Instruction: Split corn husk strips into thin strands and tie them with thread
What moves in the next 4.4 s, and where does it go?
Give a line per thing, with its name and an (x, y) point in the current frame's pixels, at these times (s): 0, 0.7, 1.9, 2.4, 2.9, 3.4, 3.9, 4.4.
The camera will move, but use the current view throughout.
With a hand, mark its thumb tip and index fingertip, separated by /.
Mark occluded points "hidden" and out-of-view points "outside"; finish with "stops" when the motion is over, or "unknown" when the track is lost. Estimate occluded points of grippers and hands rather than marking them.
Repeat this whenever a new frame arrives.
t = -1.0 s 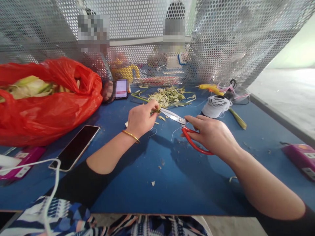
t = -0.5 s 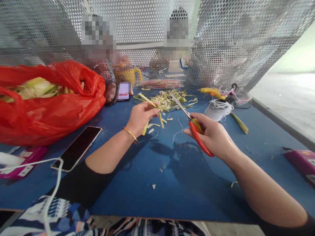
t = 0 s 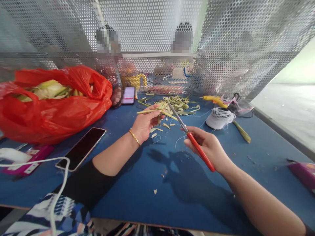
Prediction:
red and yellow handled scissors: (188, 134) (182, 139) (188, 137) (186, 139) (187, 139) (187, 139) (190, 135) (191, 136)
left hand: (161, 112)/(158, 108) (165, 113)/(160, 110) (157, 107)/(155, 107) (159, 107)/(156, 108) (159, 109)/(158, 109) (159, 109)/(159, 109) (159, 110)/(159, 109) (169, 118)/(165, 118)
right hand: (178, 140)/(179, 133) (177, 139)/(182, 149) (178, 144)/(176, 139) (173, 144)/(177, 137) (175, 142)/(178, 139) (175, 141)/(181, 144) (178, 139)/(181, 138) (180, 142)/(183, 134)

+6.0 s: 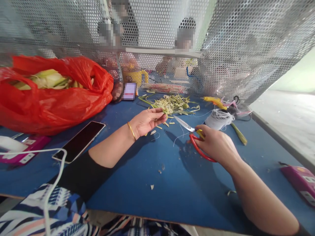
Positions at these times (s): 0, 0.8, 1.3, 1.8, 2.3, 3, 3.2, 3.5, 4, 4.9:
red and yellow handled scissors: (194, 134) (180, 152) stops
small tied bundle of corn husk strips: (164, 114) (172, 121) (171, 128) (172, 128) (171, 127) (172, 126) (172, 126) (173, 127) (171, 129) (170, 129)
left hand: (163, 115)/(163, 111) (174, 123)/(170, 121) (177, 128)/(171, 130) (177, 129)/(174, 133) (175, 124)/(168, 126) (181, 132)/(173, 129) (180, 130)/(173, 131) (182, 134)/(173, 133) (181, 130)/(172, 137) (176, 124)/(174, 134)
right hand: (189, 137)/(192, 130) (170, 120)/(174, 124) (169, 126)/(174, 129) (170, 126)/(175, 131) (168, 127)/(174, 129) (170, 125)/(174, 127) (170, 123)/(175, 128) (170, 124)/(175, 130) (168, 126)/(174, 130) (173, 126)/(173, 125)

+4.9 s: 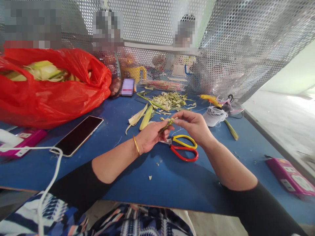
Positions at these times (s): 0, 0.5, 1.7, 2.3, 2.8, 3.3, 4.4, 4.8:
small tied bundle of corn husk strips: (168, 124) (170, 122) (165, 118) (165, 121) (165, 123) hidden hidden hidden
long green corn husk: (150, 101) (150, 101) (150, 101) (150, 101) (150, 101) (150, 101) (155, 91) (158, 73)
left hand: (175, 119)/(172, 128) (174, 122)/(170, 125) (167, 117)/(164, 118) (174, 124)/(167, 125) (170, 122)/(163, 121) (145, 107)/(142, 107) (155, 95)/(157, 95) (156, 71)/(156, 71)
right hand: (172, 120)/(172, 120) (170, 119)/(171, 122) (165, 121)/(167, 127) (162, 128)/(165, 134) (163, 135)/(167, 140) (179, 110)/(180, 113) (170, 138)/(165, 134) (181, 147)/(174, 141)

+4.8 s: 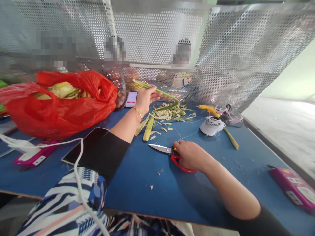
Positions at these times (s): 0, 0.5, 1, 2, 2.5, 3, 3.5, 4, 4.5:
red and yellow handled scissors: (175, 155) (192, 125) (184, 115) (170, 155) stops
long green corn husk: (157, 90) (158, 101) (156, 103) (165, 121) (172, 130) (169, 129) (166, 128) (158, 131) (152, 127)
left hand: (156, 88)/(156, 88) (153, 101)/(152, 101) (155, 102)/(153, 103) (153, 120)/(157, 122) (165, 136)/(163, 135) (170, 141)/(164, 141) (167, 132)/(163, 137) (163, 131)/(160, 134) (167, 131)/(159, 133)
right hand: (181, 157)/(175, 150) (189, 116)/(181, 123) (185, 99)/(175, 113) (167, 139)/(166, 134) (168, 123)/(173, 127) (157, 133)/(165, 136) (162, 131)/(167, 136) (161, 135)/(165, 139) (162, 140)/(163, 141)

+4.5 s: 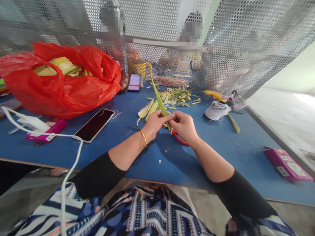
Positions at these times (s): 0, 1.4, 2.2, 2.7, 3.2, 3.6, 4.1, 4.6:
red and yellow handled scissors: (177, 136) (177, 136) (174, 130) (184, 120) (183, 122) (184, 122) (179, 128) (183, 134)
long green corn husk: (162, 106) (168, 115) (162, 109) (153, 102) (161, 107) (161, 107) (160, 108) (165, 116)
left hand: (176, 112)/(167, 114) (166, 114)/(166, 120) (159, 109)/(159, 113) (151, 104)/(152, 106) (160, 108)/(160, 112) (161, 107)/(161, 111) (160, 107)/(158, 110) (166, 115)/(166, 116)
right hand: (170, 120)/(171, 122) (169, 115)/(176, 115) (183, 135)/(175, 126) (173, 125)/(174, 122) (171, 123)/(172, 125) (171, 123)/(173, 127) (177, 130)/(181, 125) (168, 120)/(171, 123)

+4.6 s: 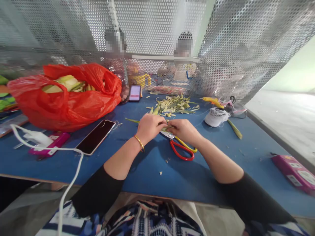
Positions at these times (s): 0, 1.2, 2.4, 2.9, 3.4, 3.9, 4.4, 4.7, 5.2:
long green corn husk: (164, 125) (168, 117) (187, 130) (174, 138) (169, 143) (168, 144) (167, 145) (166, 144) (164, 144)
left hand: (165, 124)/(166, 125) (167, 127)/(165, 120) (176, 115)/(179, 123) (175, 129)/(171, 129) (174, 125)/(168, 126) (170, 123)/(169, 126) (170, 125)/(170, 128) (170, 124)/(169, 127) (169, 122)/(167, 128)
right hand: (168, 129)/(171, 132) (170, 122)/(172, 128) (190, 109)/(190, 117) (173, 121)/(175, 125) (168, 125)/(172, 126) (168, 126)/(171, 126) stops

